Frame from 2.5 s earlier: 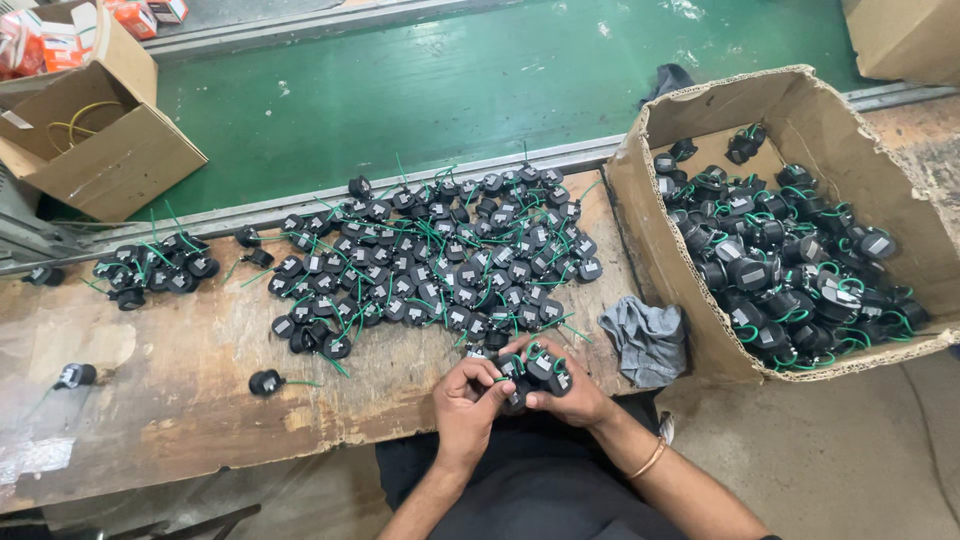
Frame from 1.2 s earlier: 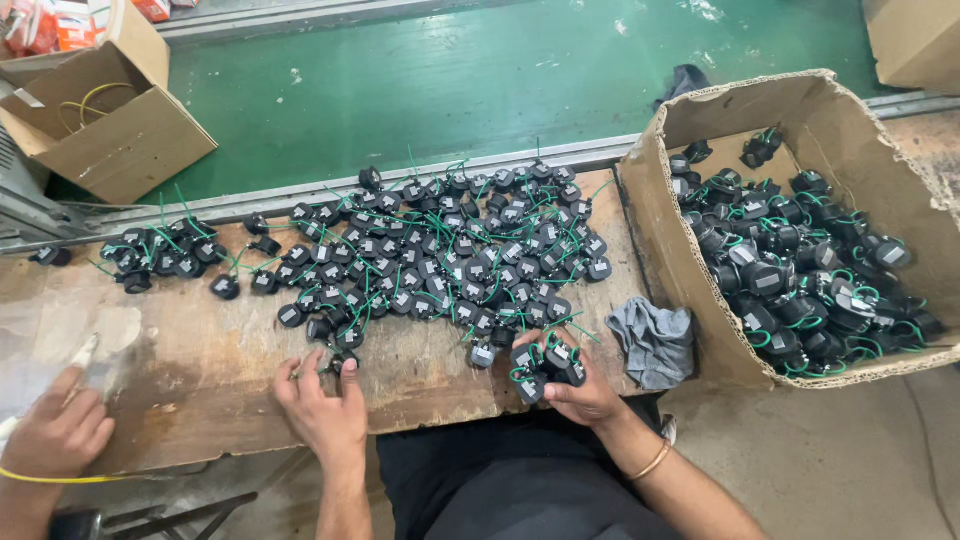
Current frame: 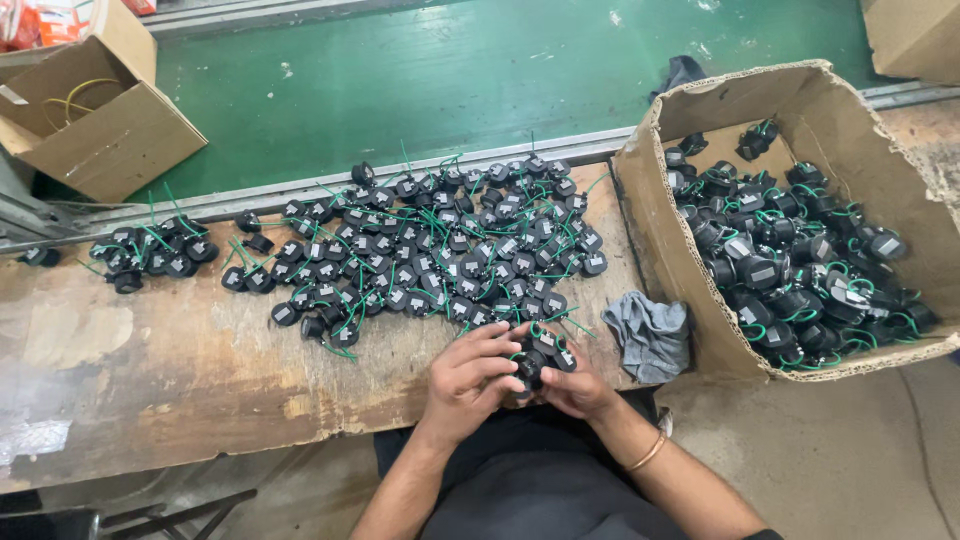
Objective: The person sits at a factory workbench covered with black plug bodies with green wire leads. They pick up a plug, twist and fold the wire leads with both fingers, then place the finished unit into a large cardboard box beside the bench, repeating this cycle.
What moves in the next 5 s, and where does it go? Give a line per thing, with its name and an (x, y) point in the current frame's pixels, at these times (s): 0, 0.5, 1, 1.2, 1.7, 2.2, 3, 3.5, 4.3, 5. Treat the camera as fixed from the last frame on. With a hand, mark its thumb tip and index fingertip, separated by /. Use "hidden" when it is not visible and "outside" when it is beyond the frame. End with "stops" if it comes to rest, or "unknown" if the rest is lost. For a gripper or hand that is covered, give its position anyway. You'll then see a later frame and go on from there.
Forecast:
bunch of black plugs with green wires: (542, 360) (543, 370) (569, 368) (727, 345) hidden hidden hidden hidden hidden hidden
black plug with green wire: (526, 370) (528, 392) (545, 390) hidden hidden hidden hidden hidden hidden hidden
black plug with green wire: (477, 349) (477, 349) (477, 349) (477, 349) (479, 349) (465, 362) (487, 389) (517, 381) (512, 376) hidden
black plug with green wire: hidden hidden (403, 315) (403, 315) (403, 315) (403, 315) (403, 315) (401, 323) (427, 361) (500, 393)
left hand: (521, 378)/(510, 365) (523, 377)/(533, 365) (441, 348)/(433, 338) (467, 356)/(459, 324) (483, 354)/(464, 327) (449, 361)/(447, 353) (492, 378)/(479, 370) (427, 337)/(406, 316) (433, 343)/(429, 337) (505, 395)/(491, 385)
right hand: (544, 372)/(519, 329) (548, 383)/(517, 336) (566, 399)/(555, 339) (698, 374)/(744, 300) (750, 293)/(778, 276) (490, 391)/(477, 347) (491, 402)/(481, 367) (498, 392)/(481, 362) (491, 394)/(481, 362) (497, 399)/(494, 381)

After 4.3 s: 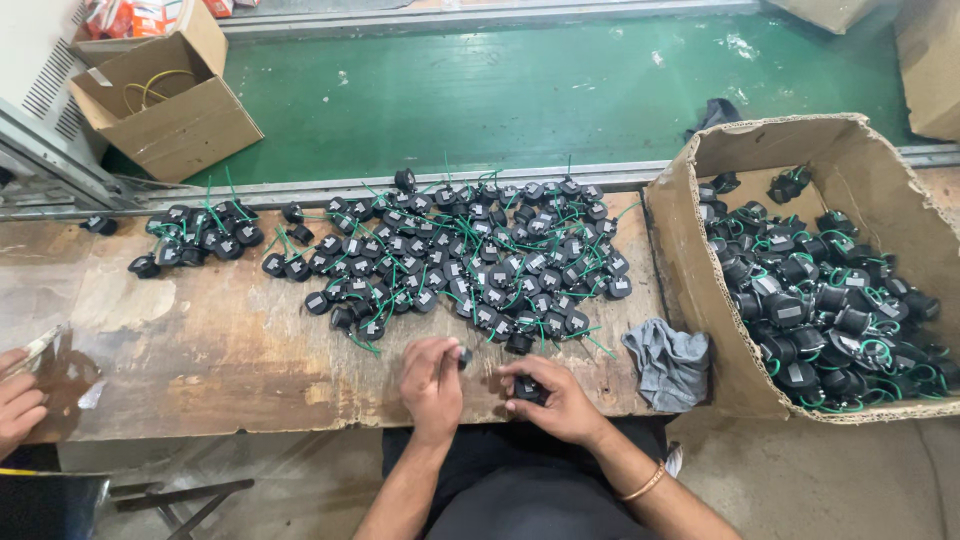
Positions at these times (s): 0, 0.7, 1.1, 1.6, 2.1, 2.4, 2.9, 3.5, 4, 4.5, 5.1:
black plug with green wire: (462, 357) (526, 397) (522, 395) (531, 392) (522, 392) (524, 392) (515, 397) (522, 386) (525, 381) stops
left hand: (457, 348)/(454, 341) (521, 407)/(510, 395) (505, 381)/(499, 352) (519, 407)/(524, 393) (521, 391)/(513, 387) (512, 386)/(513, 385) (501, 394)/(510, 392) (498, 365)/(498, 349) (518, 384)/(510, 373) (524, 379)/(519, 369) (501, 375)/(489, 353)
right hand: (507, 405)/(500, 373) (512, 411)/(511, 393) (509, 419)/(511, 393) (513, 412)/(513, 389) (509, 409)/(512, 389) (509, 412)/(512, 385) (505, 416)/(509, 393) (510, 413)/(511, 390) (514, 409)/(513, 380) stops

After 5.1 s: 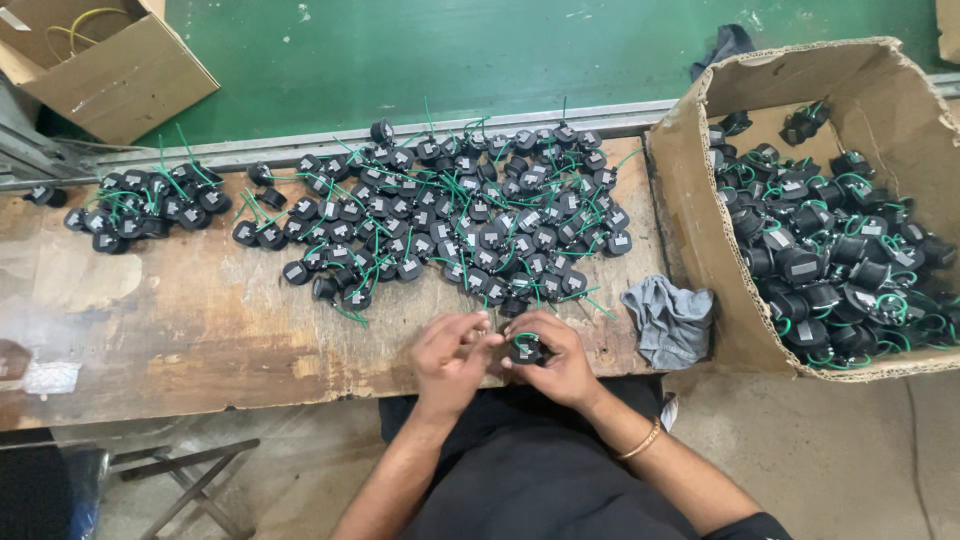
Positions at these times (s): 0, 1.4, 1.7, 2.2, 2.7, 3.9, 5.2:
black plug with green wire: (526, 348) (527, 360) (519, 372) (532, 341) stops
left hand: (496, 338)/(482, 316) (514, 355)/(519, 342) (523, 357)/(499, 355) (487, 322)/(491, 299) (500, 324)/(509, 316) (516, 326)/(506, 321) (509, 336)/(510, 328)
right hand: (507, 363)/(513, 339) (507, 386)/(498, 349) (500, 398)/(502, 366) (518, 370)/(526, 324) (519, 365)/(532, 298) (521, 355)/(544, 299) (514, 358)/(538, 302)

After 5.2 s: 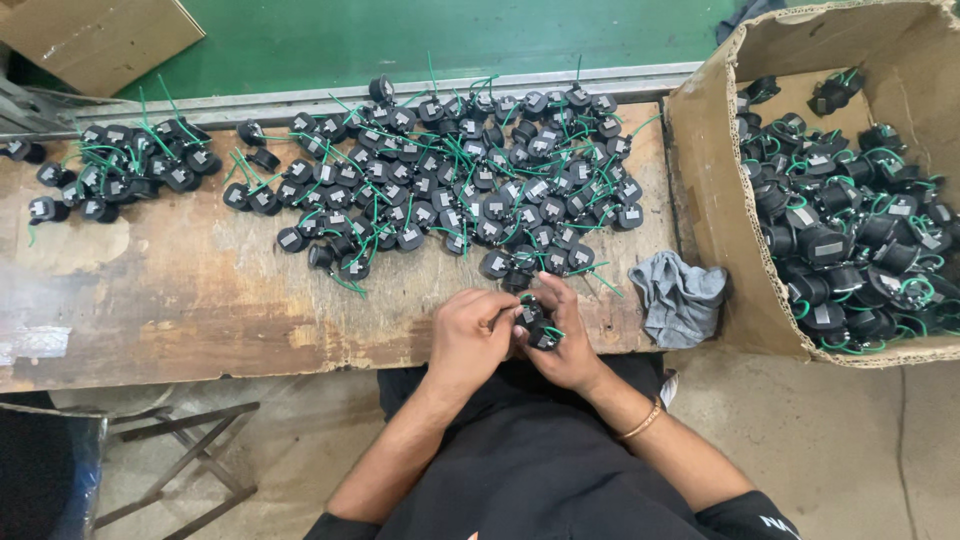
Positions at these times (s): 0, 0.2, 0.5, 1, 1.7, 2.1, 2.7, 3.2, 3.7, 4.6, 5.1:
black plug with green wire: (545, 336) (542, 338) (542, 341) (645, 342) hidden hidden hidden hidden hidden hidden hidden
black plug with green wire: (530, 314) (528, 316) (527, 317) (621, 315) hidden hidden hidden hidden hidden hidden hidden
black plug with green wire: (456, 241) (456, 241) (456, 241) (456, 241) (476, 274) (468, 284) (513, 319) (517, 314) (524, 331) (529, 337) (518, 334)
left hand: (512, 309)/(513, 301) (512, 314)/(512, 308) (513, 317)/(503, 306) (446, 280)/(437, 259) (484, 287)/(474, 256) (471, 288)/(464, 271) (500, 322)/(504, 314) (508, 316)/(504, 309) (504, 298)/(504, 277) (516, 324)/(526, 318) (515, 338)/(501, 331)
right hand: (516, 331)/(542, 275) (516, 333)/(542, 278) (515, 336)/(538, 280) (596, 333)/(615, 289) (720, 262)/(756, 248) (495, 330)/(484, 299) (505, 338)/(497, 315) (510, 331)/(504, 310) (514, 341)/(511, 314) (516, 347)/(507, 316) (507, 346)/(507, 320)

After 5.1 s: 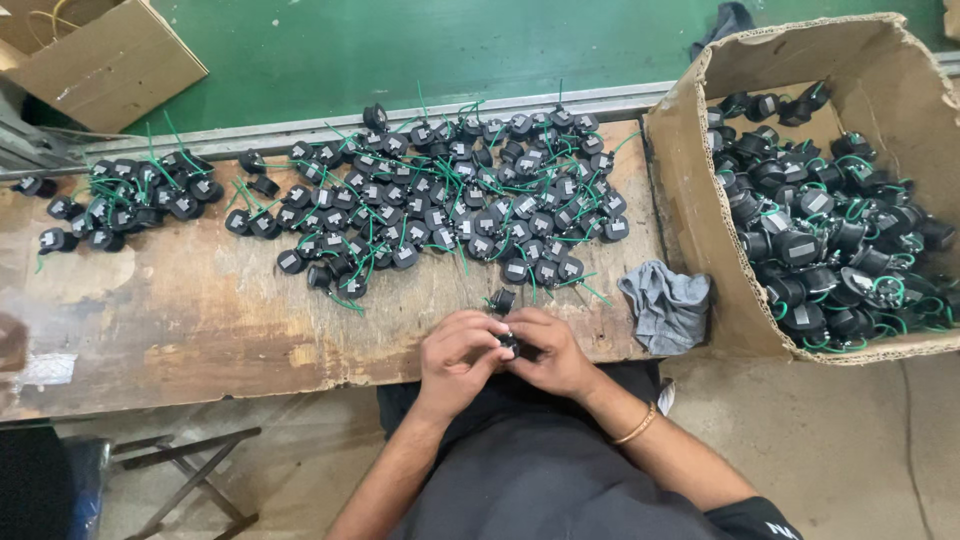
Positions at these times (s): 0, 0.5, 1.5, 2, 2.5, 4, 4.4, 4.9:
black plug with green wire: (511, 345) (532, 340) (533, 347) (551, 342) (569, 337) hidden hidden hidden
black plug with green wire: (501, 301) (501, 304) (510, 339) (550, 336) (550, 320) hidden hidden hidden
black plug with green wire: (480, 246) (480, 246) (480, 246) (480, 246) (480, 297) (566, 307) (546, 319) (546, 318)
black plug with green wire: hidden hidden hidden hidden hidden (452, 288) (521, 352) (516, 334)
left hand: (509, 350)/(495, 343) (492, 315)/(494, 302) (503, 350)/(496, 339) (496, 286)/(487, 266) (474, 294)/(478, 285) (440, 276)/(444, 265) (515, 320)/(520, 318) (503, 343)/(499, 329)
right hand: (502, 358)/(502, 333) (519, 352)/(516, 318) (506, 354)/(510, 324) (527, 354)/(541, 324) (535, 344)/(531, 304) (569, 330)/(551, 298) (549, 353)/(526, 309) (527, 348)/(529, 312)

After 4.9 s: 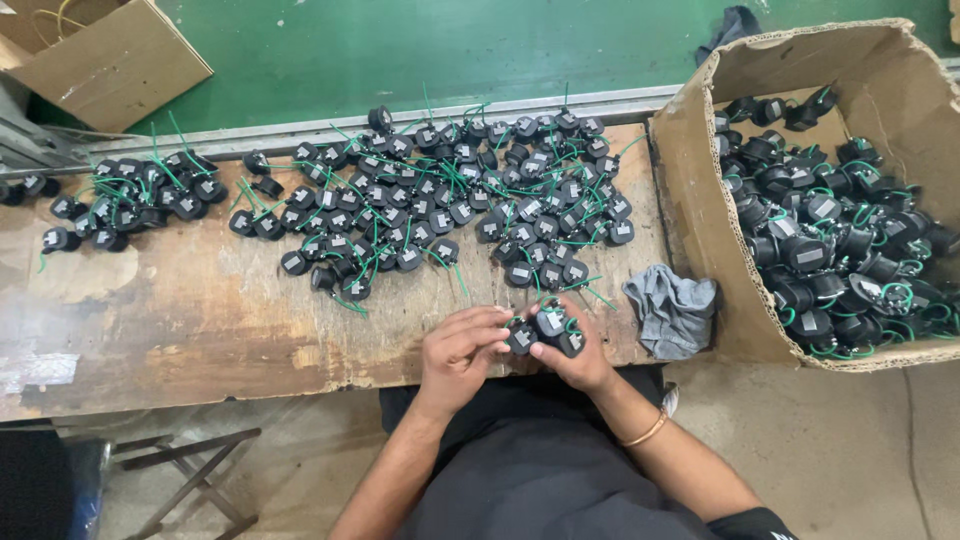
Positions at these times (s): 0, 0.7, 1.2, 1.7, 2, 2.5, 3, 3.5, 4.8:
black plug with green wire: (521, 337) (557, 321) (548, 305) (534, 310) (531, 309) hidden hidden hidden hidden
black plug with green wire: (408, 258) (410, 258) (454, 309) (532, 339) (522, 336) (556, 335) (525, 361) hidden hidden
black plug with green wire: hidden hidden (409, 268) (409, 268) (409, 268) (409, 268) (405, 281) (524, 346) (514, 349)
left hand: (507, 346)/(503, 332) (429, 269)/(432, 254) (444, 301)/(446, 297) (505, 327)/(510, 315) (513, 337)/(505, 329) (422, 301)/(410, 305) (397, 281)/(392, 268) (522, 331)/(522, 324) (444, 297)/(429, 289)
right hand: (531, 351)/(533, 315) (581, 322)/(559, 288) (573, 326)/(562, 275) (550, 343)/(551, 294) (535, 348)/(549, 305) (576, 333)/(568, 290) (538, 360)/(526, 303) (533, 366)/(516, 289) (549, 357)/(534, 291)

